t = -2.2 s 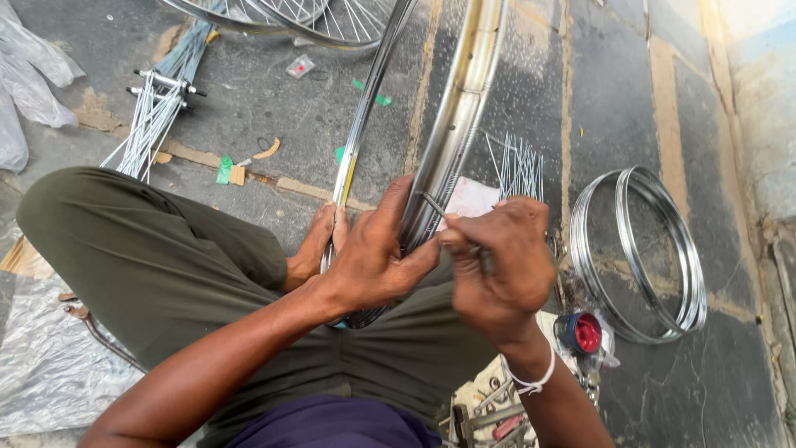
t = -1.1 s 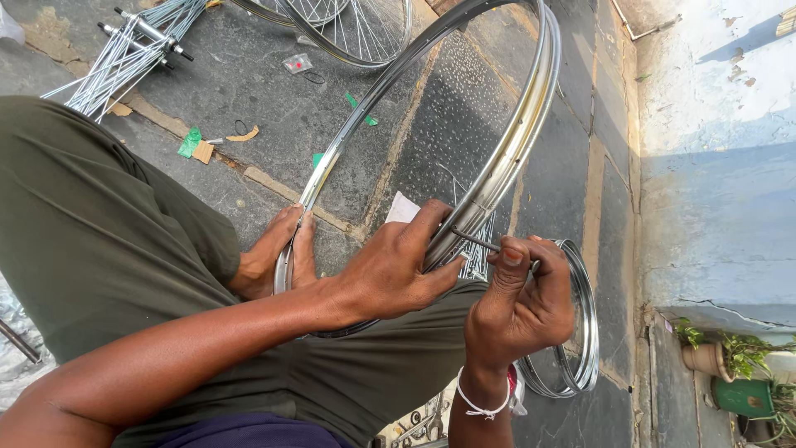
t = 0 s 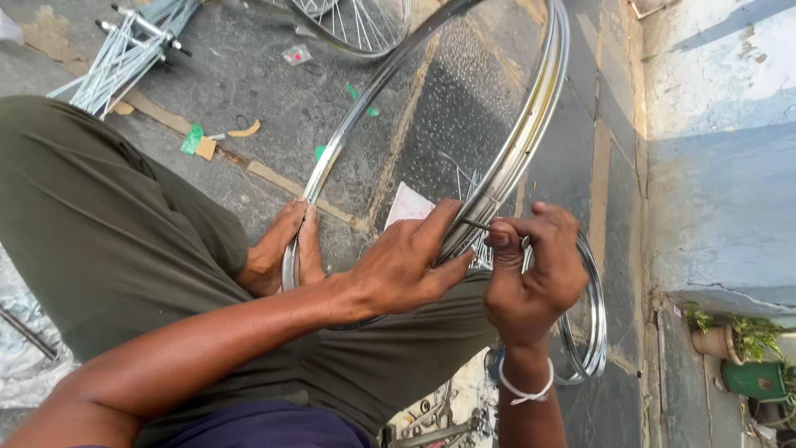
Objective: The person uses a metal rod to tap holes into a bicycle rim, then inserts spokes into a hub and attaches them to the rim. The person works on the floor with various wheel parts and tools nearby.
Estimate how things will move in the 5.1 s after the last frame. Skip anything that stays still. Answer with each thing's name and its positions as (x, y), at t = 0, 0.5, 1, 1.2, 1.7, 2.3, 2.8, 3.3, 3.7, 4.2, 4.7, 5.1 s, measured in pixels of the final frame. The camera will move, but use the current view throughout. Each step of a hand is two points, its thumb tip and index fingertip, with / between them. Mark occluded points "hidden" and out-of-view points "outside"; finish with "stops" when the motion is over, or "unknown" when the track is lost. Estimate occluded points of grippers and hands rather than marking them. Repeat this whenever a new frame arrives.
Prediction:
chrome bicycle rim: (515, 152) (515, 153) (500, 148) (504, 122) (512, 146) (505, 144) (507, 141) (517, 144) (520, 143) (515, 150) (498, 138) (508, 125)
thin metal rod: (488, 229) (485, 228) (542, 283) (574, 245) (500, 232) (481, 235) (513, 248) (512, 238) (489, 227) (494, 208) (464, 224) (572, 235)
left hand: (465, 261)/(461, 216) (456, 264)/(455, 213) (456, 251)/(450, 199) (487, 205)/(468, 138) (465, 256)/(462, 197) (460, 254)/(466, 186) (465, 238)/(463, 162) (459, 264)/(464, 196) (459, 266)/(469, 194) (460, 266)/(467, 194) (444, 257)/(441, 183) (477, 224)/(464, 150)
right hand: (493, 236)/(500, 239) (468, 214)/(476, 215) (562, 287)/(571, 281) (609, 280)/(609, 270) (526, 238)/(525, 239) (488, 229)/(494, 224) (547, 266)/(550, 258) (541, 252)/(538, 250) (500, 220)/(510, 227) (477, 209)/(486, 210) (455, 240)/(465, 232) (623, 259)/(608, 253)

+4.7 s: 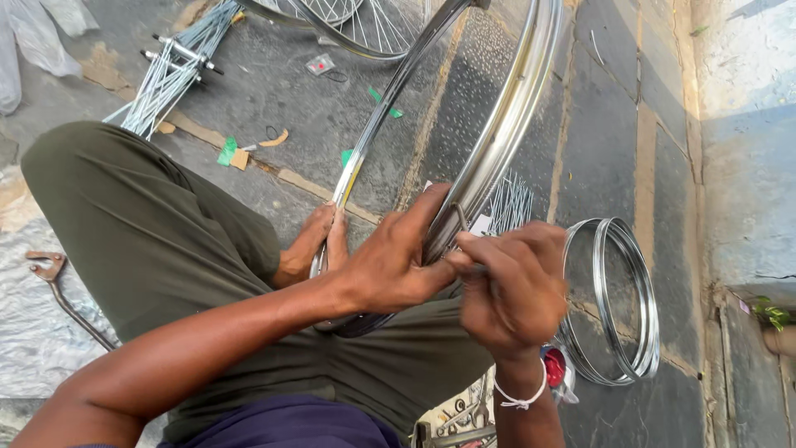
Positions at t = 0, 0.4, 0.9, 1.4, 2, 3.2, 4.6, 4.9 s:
chrome bicycle rim: (500, 134) (511, 120) (512, 135) (502, 127) (501, 146) (483, 148) (478, 145) (500, 131)
thin metal rod: (464, 228) (578, 235) (503, 229) (484, 216) (477, 238) (495, 204) (570, 219) (561, 212)
left hand: (450, 260)/(444, 184) (484, 224)/(467, 148) (464, 253)/(458, 198) (464, 241)/(457, 181) (466, 249)/(457, 190) (457, 245)/(449, 194) (450, 243)/(441, 179) (495, 204)/(483, 136)
right hand: (456, 244)/(465, 235) (632, 260)/(618, 253) (534, 242)/(529, 241) (509, 243)/(509, 246) (491, 225)/(495, 232) (489, 212)/(498, 219) (614, 214)/(615, 214) (590, 231)/(602, 229)

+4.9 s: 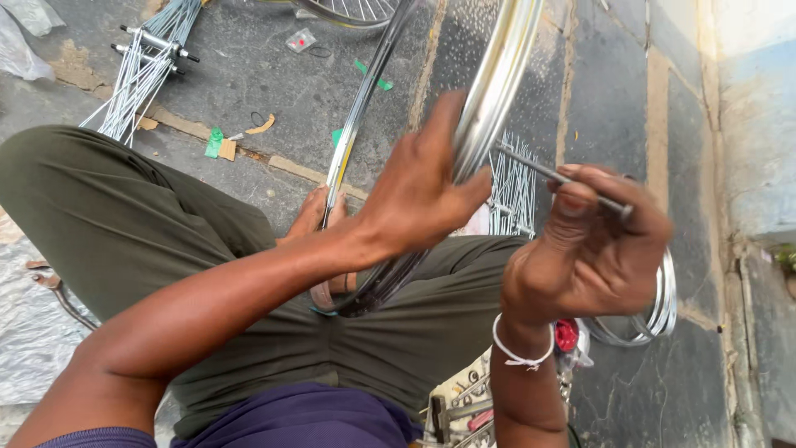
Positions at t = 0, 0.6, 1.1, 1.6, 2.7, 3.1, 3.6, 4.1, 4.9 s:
chrome bicycle rim: (493, 93) (501, 106) (507, 112) (507, 110) (497, 92) (502, 93) (497, 105) stops
thin metal rod: (560, 178) (497, 185) (472, 209) (475, 197) (442, 185) (448, 211) (573, 189) (508, 178) (492, 173)
left hand: (492, 174)/(475, 100) (470, 225)/(458, 155) (475, 229)/(464, 160) (473, 223)/(473, 165) (462, 222)/(459, 176) (467, 231)/(458, 146) (478, 197)/(465, 143) (460, 226)/(450, 145) (454, 233)/(459, 152)
right hand: (591, 197)/(607, 194) (504, 176)/(525, 185) (460, 176)/(490, 183) (460, 177)/(483, 180) (436, 176)/(441, 174) (441, 201)/(447, 196) (612, 194)/(602, 187) (537, 177)/(535, 168) (501, 165)/(495, 161)

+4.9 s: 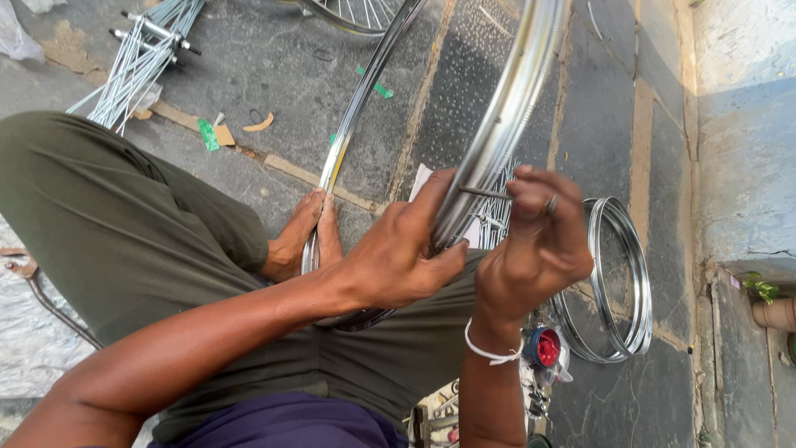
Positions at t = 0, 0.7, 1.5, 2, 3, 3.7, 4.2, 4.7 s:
chrome bicycle rim: (504, 122) (498, 125) (508, 131) (514, 136) (531, 134) (503, 143) (501, 145) (504, 139)
thin metal rod: (502, 195) (498, 199) (743, 275) (520, 212) (504, 214) (479, 211) (640, 254) (526, 228)
left hand: (458, 250)/(465, 169) (449, 244)/(446, 163) (495, 215)/(482, 140) (464, 260)/(460, 185) (469, 265)/(473, 191) (446, 265)/(453, 202) (475, 247)/(469, 169) (461, 257)/(458, 182)
right hand: (513, 188)/(505, 183) (509, 201)/(499, 194) outside/(786, 293) (537, 211)/(540, 205) (483, 211)/(494, 208) (481, 205)/(485, 204) (687, 298)/(676, 269) (563, 244)/(554, 235)

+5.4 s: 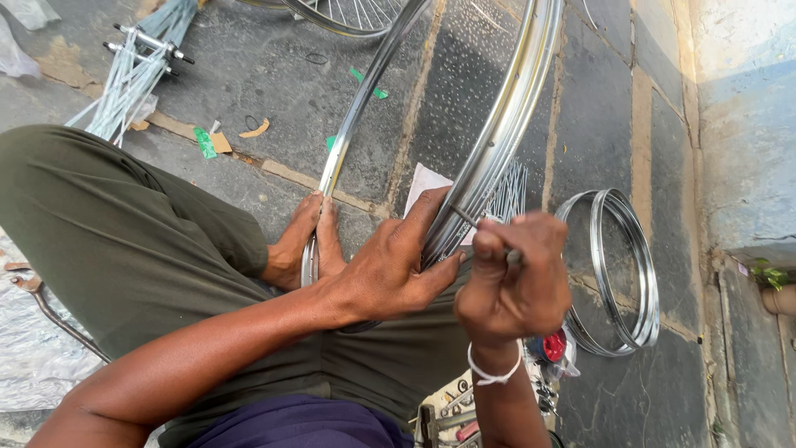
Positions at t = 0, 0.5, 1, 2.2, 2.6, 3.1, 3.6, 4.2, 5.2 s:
chrome bicycle rim: (501, 131) (490, 132) (488, 129) (496, 128) (496, 135) (498, 131) (497, 136) (491, 141) (482, 131)
thin metal rod: (478, 227) (464, 217) (473, 208) hidden (502, 211) (448, 247) (464, 228) (449, 243) (595, 242)
left hand: (454, 260)/(454, 187) (450, 250)/(448, 179) (453, 247)/(451, 179) (475, 218)/(463, 138) (450, 263)/(441, 182) (450, 259)/(446, 179) (455, 264)/(456, 191) (447, 260)/(453, 192) (449, 244)/(445, 170)
right hand: (519, 214)/(510, 217) (491, 198)/(491, 200) (460, 213)/(467, 210) unknown

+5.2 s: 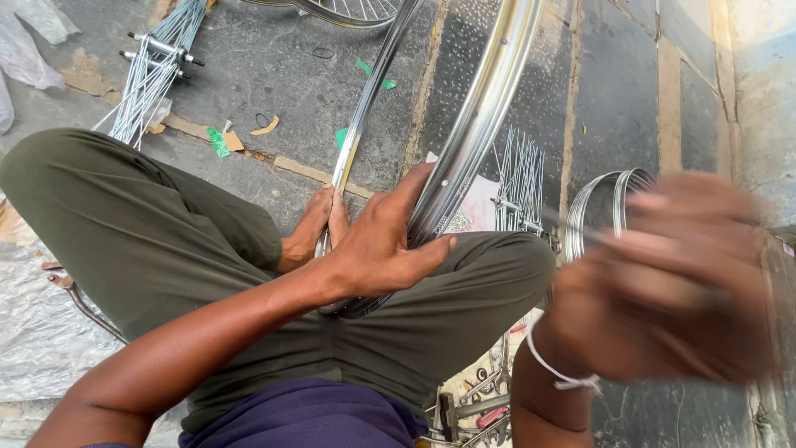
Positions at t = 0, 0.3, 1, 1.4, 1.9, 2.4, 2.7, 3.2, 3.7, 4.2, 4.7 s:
chrome bicycle rim: (480, 118) (479, 110) (494, 105) (492, 102) (467, 115) (514, 115) (515, 107) (503, 124) (504, 123) (498, 118) (498, 127)
thin metal rod: (591, 234) (560, 206) (474, 185) (481, 173) (448, 192) (509, 184) (646, 187) (499, 211) (500, 207) (468, 206) (473, 213)
left hand: (448, 237)/(443, 160) (465, 197)/(452, 128) (460, 228)/(451, 156) (460, 227)/(448, 151) (459, 222)/(452, 163) (478, 230)/(473, 167) (517, 171)/(497, 89) (469, 239)/(457, 180) (467, 244)/(459, 180) (467, 239)/(457, 180) (458, 242)/(450, 179)
right hand: (506, 240)/(523, 224) (614, 231)/(611, 209) (495, 185)/(503, 190) (470, 173)/(481, 169) (452, 189)/(468, 180) (519, 183)/(525, 176) (661, 216)/(654, 208) (525, 210)/(532, 209) (510, 210)/(516, 216) (453, 212)/(466, 207) (465, 214)/(470, 207)

